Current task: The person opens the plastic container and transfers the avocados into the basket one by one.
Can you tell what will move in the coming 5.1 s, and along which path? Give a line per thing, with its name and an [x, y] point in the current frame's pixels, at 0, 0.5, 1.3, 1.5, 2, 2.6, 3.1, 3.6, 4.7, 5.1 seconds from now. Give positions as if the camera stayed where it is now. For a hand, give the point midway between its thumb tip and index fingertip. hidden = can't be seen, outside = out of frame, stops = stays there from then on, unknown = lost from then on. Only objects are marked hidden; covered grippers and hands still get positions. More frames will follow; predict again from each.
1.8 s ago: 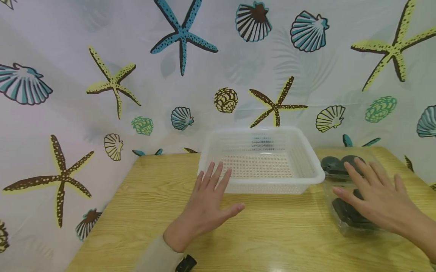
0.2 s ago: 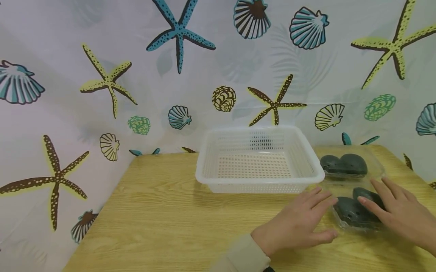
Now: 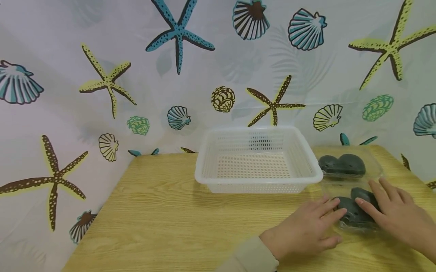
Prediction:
clear plastic clamshell container: [359, 209] [359, 208] [350, 213] [347, 214] [342, 215] [335, 218] [324, 219] [313, 219] [292, 220] [283, 220]
dark green avocado: [368, 203] [367, 203] [357, 207] [354, 208] [349, 209] [342, 210] [333, 212] [321, 211] [300, 213] [291, 214]
dark green avocado: [349, 211] [349, 211] [341, 217] [338, 218] [333, 220] [326, 222] [316, 223] [304, 224] [284, 226] hidden
left hand: [338, 219] [341, 218] [332, 220] [330, 222] [325, 229] [315, 231] [305, 231] [296, 232] [286, 226] [287, 224]
right hand: [359, 199] [353, 194] [350, 191] [347, 193] [339, 198] [333, 196] [323, 197] [311, 198] [290, 200] [286, 201]

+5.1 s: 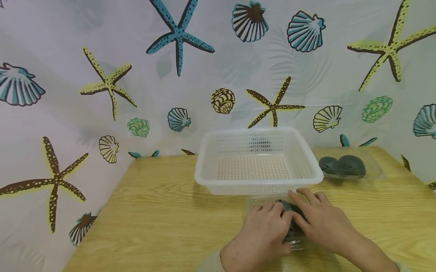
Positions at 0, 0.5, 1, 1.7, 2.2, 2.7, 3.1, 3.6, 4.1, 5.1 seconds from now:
clear plastic clamshell container: [283, 221] [280, 221] [282, 221] [283, 220] [281, 220] [279, 220] [276, 219] [274, 217] [272, 216] [264, 217]
dark green avocado: [292, 215] [289, 215] [287, 216] [287, 216] [287, 216] [287, 216] [287, 216] [287, 216] [281, 218] [274, 222]
dark green avocado: hidden hidden hidden hidden [268, 231] [268, 231] [268, 231] [268, 231] [260, 231] [250, 233]
left hand: [288, 225] [283, 225] [281, 222] [281, 223] [278, 226] [277, 223] [274, 213] [264, 192] [255, 180] [236, 173]
right hand: [286, 202] [290, 202] [305, 209] [305, 212] [305, 213] [304, 211] [303, 211] [300, 211] [298, 212] [295, 219]

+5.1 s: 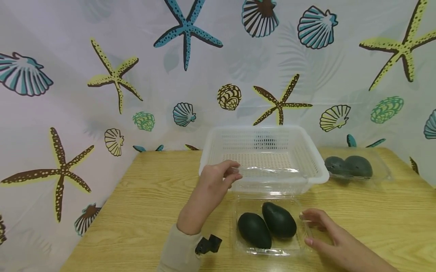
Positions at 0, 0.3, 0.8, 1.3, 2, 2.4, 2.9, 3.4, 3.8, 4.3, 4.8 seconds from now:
clear plastic clamshell container: [268, 215] [266, 216] [264, 219] [263, 218] [263, 219] [263, 219] [263, 219] [263, 219] [263, 219] [262, 219] [255, 219]
dark green avocado: [279, 221] [276, 224] [273, 227] [272, 229] [272, 229] [272, 229] [272, 229] [272, 229] [271, 230] [270, 232] [262, 231]
dark green avocado: [254, 230] [252, 233] [248, 237] [247, 238] [247, 238] [247, 238] [247, 238] [247, 238] [247, 238] [247, 238] [237, 237]
left hand: [242, 171] [240, 175] [238, 173] [233, 166] [237, 180] [250, 191] [250, 197] [250, 205] [247, 224] [244, 228] [237, 225]
right hand: [299, 218] [298, 222] [295, 229] [295, 230] [295, 227] [294, 221] [278, 223] [270, 227] [265, 227] [259, 227] [249, 223]

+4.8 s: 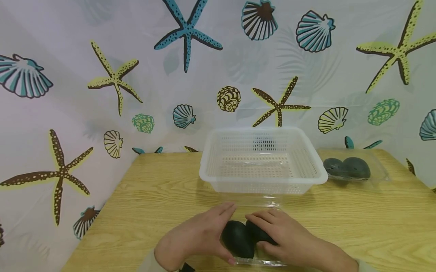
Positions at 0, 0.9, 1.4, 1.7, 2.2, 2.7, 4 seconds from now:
dark green avocado: [262, 232] [260, 232] [262, 232] [262, 232] [263, 232] [264, 229] [297, 215]
right hand: [250, 224] [247, 229] [249, 232] [250, 231] [250, 229] [251, 226] [278, 209]

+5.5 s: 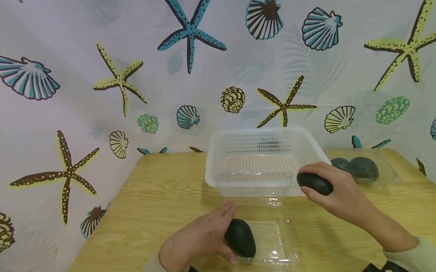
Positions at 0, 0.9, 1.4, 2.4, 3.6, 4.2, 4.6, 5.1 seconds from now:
dark green avocado: [315, 183] [307, 165] [301, 166] [298, 171] [301, 178] stops
right hand: [296, 179] [291, 161] [287, 160] [283, 171] [284, 165] [290, 163] [291, 170] [290, 181]

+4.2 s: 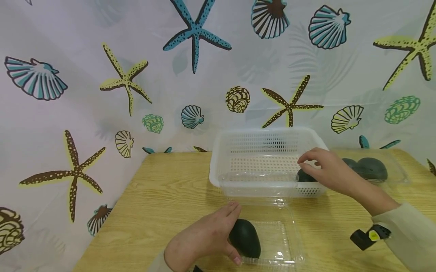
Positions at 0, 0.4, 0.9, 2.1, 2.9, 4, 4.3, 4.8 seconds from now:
right hand: [296, 164] [297, 171] [296, 182] [290, 201] [267, 219] [248, 234] [246, 232] [248, 228]

